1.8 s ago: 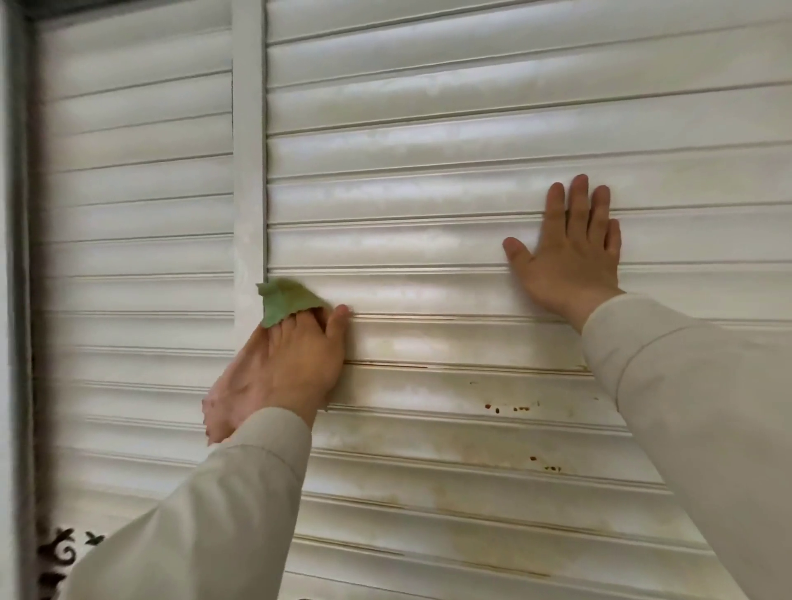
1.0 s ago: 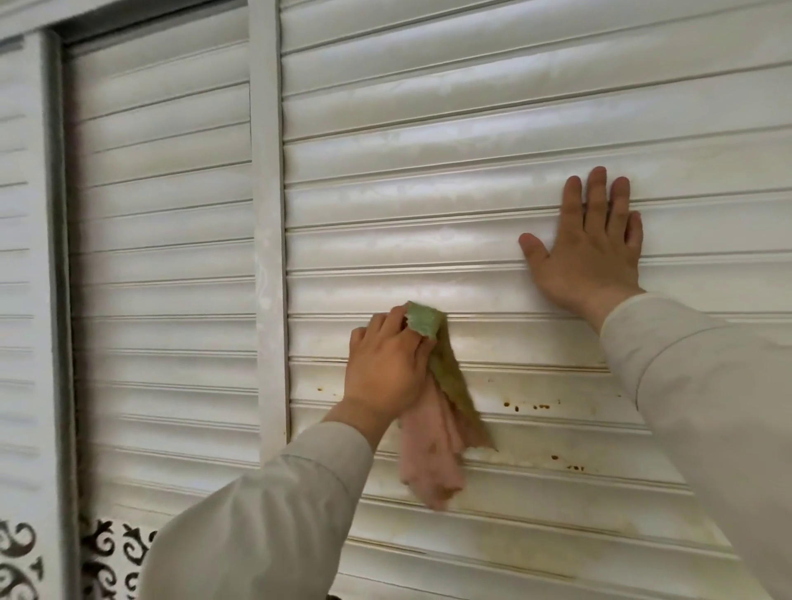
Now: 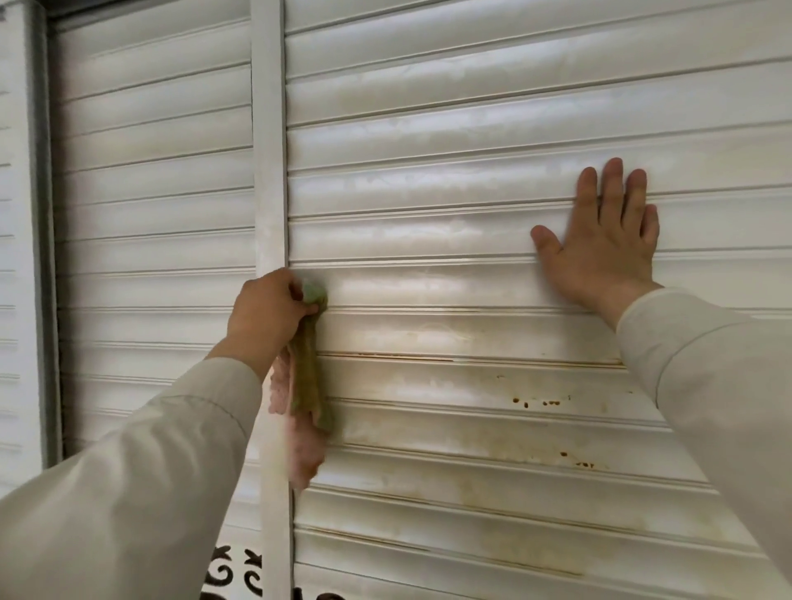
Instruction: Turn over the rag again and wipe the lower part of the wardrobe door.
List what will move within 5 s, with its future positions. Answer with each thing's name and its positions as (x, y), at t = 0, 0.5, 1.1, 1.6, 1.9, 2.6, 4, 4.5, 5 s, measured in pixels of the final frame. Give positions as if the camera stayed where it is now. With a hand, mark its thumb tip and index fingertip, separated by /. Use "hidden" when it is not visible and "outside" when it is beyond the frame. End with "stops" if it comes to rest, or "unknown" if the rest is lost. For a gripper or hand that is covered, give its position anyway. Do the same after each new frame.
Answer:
green and pink rag: (303, 384) (447, 385) (392, 378) (606, 397) (560, 399) (694, 401) outside outside outside
left hand: (316, 306)/(298, 298) (436, 295)/(437, 296) (398, 299)/(398, 307) (557, 297)/(555, 292) (548, 302)/(549, 300) (687, 294)/(671, 284) outside outside outside
right hand: (540, 228)/(592, 174) (542, 229)/(592, 174) (541, 231)/(590, 175) (575, 229)/(590, 175) (673, 262)/(681, 215) outside outside outside outside

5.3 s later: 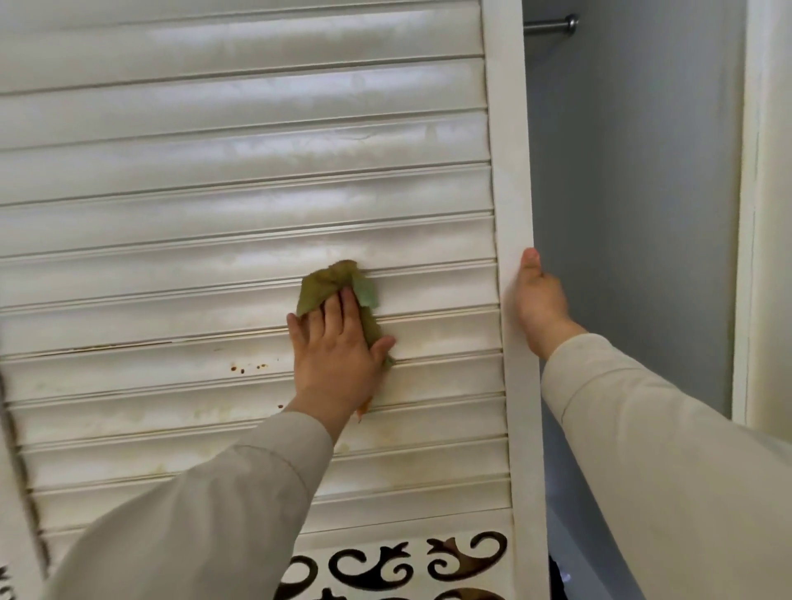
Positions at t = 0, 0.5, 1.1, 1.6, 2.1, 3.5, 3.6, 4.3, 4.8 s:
green and pink rag: (343, 297) (449, 295) (312, 317) (293, 315) (70, 345) (74, 404) (100, 400) (39, 382) (157, 400)
left hand: (387, 330)/(343, 284) (476, 350)/(466, 286) (346, 365)/(319, 306) (358, 373)/(325, 305) (136, 348)/(81, 326) (39, 340)/(35, 352) (62, 340)/(57, 352) (23, 352)/(27, 356) (118, 349)/(116, 347)
right hand: (534, 251)/(524, 275) (530, 259)/(531, 284) (410, 250)/(440, 211) (280, 240)/(302, 183) (280, 242)/(298, 192) (203, 239)/(221, 190) stops

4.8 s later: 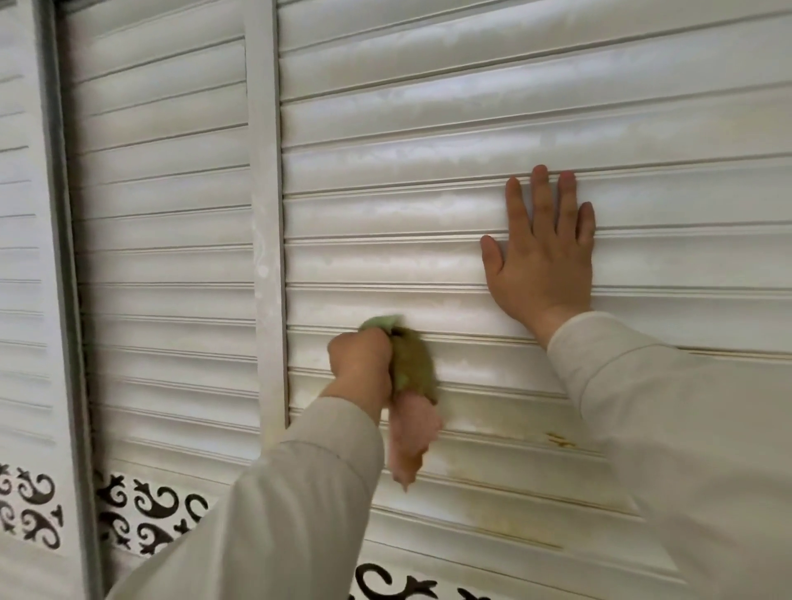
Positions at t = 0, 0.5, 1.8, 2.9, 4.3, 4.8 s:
green and pink rag: (412, 393) (565, 410) (566, 413) outside outside (739, 402)
left hand: (386, 335)/(379, 333) (502, 341)/(494, 337) (534, 349)/(516, 347) outside outside (749, 446)/(752, 421)
right hand: (490, 236)/(520, 181) (480, 253)/(513, 181) outside outside outside outside

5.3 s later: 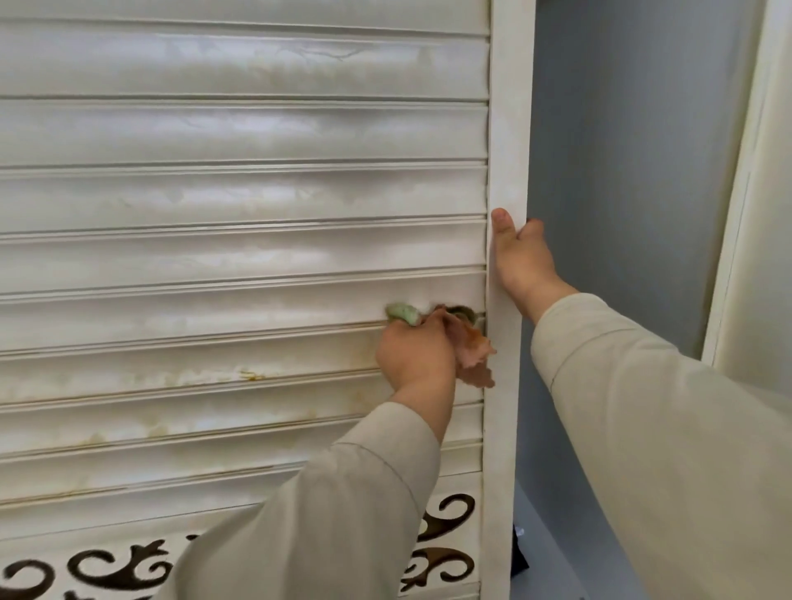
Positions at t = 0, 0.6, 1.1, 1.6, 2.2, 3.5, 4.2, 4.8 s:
green and pink rag: (460, 340) (463, 340) (483, 350) (499, 349) (394, 349) (282, 371) (190, 382) (293, 367)
left hand: (435, 310)/(433, 326) (466, 348)/(452, 330) (446, 317)/(457, 333) (460, 329)/(477, 331) (378, 330)/(388, 319) (255, 344)/(264, 333) (182, 351)/(193, 340) (280, 348)/(286, 342)
right hand: (503, 208)/(520, 220) (504, 208)/(516, 221) (504, 209)/(515, 222) (504, 209)/(519, 223) (504, 210)/(515, 224) (327, 239)/(357, 185) (319, 245)/(362, 193) (311, 262)/(360, 193)

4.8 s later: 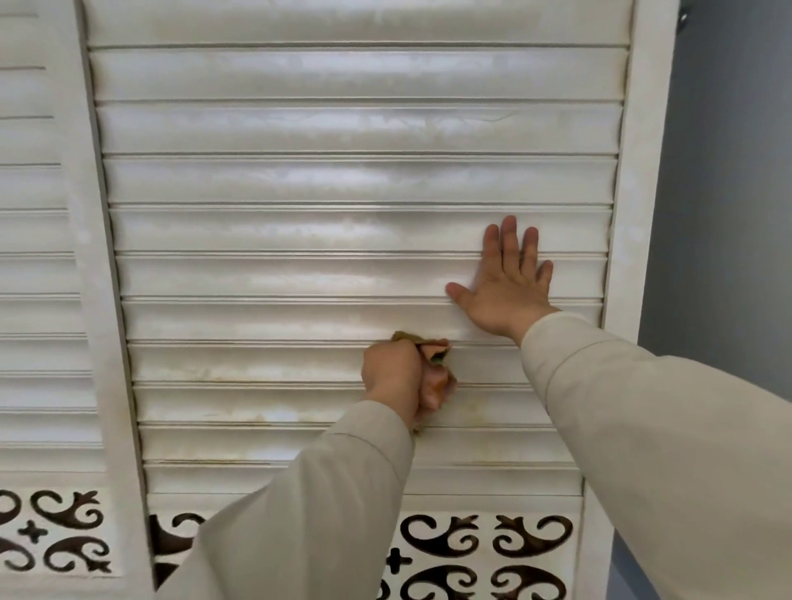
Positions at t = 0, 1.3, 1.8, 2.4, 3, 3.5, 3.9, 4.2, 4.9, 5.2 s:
green and pink rag: (432, 375) (216, 377) (219, 381) (127, 319) (122, 352) (133, 329) (171, 394) (125, 373) (238, 418) (199, 430)
left hand: (421, 357)/(428, 352) (210, 356)/(218, 338) (215, 364)/(222, 347) (112, 315)/(121, 314) (191, 345)/(170, 358) (183, 334)/(150, 323) (227, 405)/(198, 384) (140, 369)/(136, 368) (248, 379)/(255, 379) (211, 379)/(208, 385)
right hand: (448, 286)/(492, 230) (292, 272)/(309, 221) (290, 275)/(309, 224) (298, 275)/(319, 223) stops

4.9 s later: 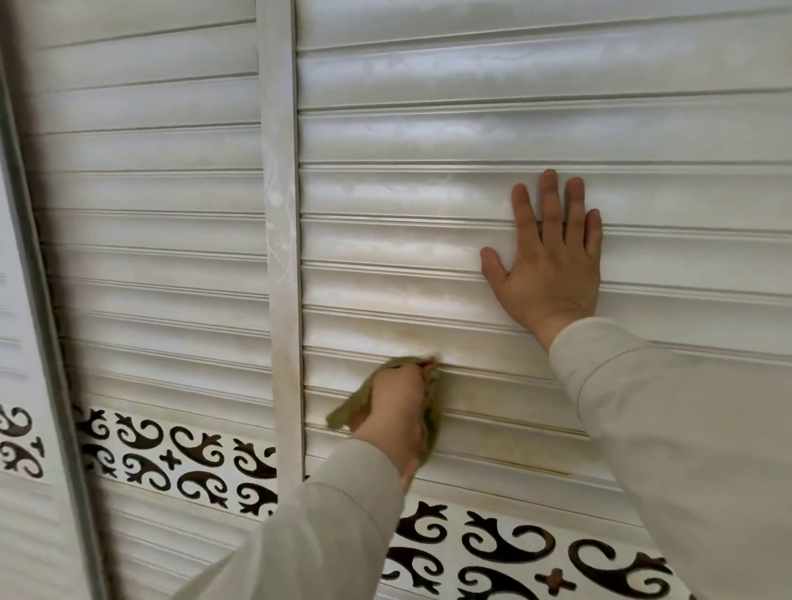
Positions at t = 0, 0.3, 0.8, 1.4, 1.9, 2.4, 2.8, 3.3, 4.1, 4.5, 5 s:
green and pink rag: (415, 402) (377, 408) (403, 358) (342, 356) (523, 388) (422, 409) (438, 427) (497, 434) (570, 454) (498, 450) (595, 455)
left hand: (425, 361)/(431, 361) (387, 356)/(384, 362) (423, 336)/(427, 343) (366, 321)/(357, 326) (537, 364)/(549, 377) (438, 372)/(430, 375) (440, 375)/(451, 374) (510, 387)/(520, 376) (559, 390)/(567, 389) (500, 387)/(511, 376) (603, 408)/(634, 403)
right hand: (492, 247)/(527, 187) (492, 249)/(527, 187) (491, 248)/(527, 187) (488, 247)/(525, 187) (495, 251)/(529, 187) (495, 252)/(525, 190) (495, 252)/(525, 191) (493, 251)/(525, 190) (537, 269)/(534, 207) (775, 318)/outside outside

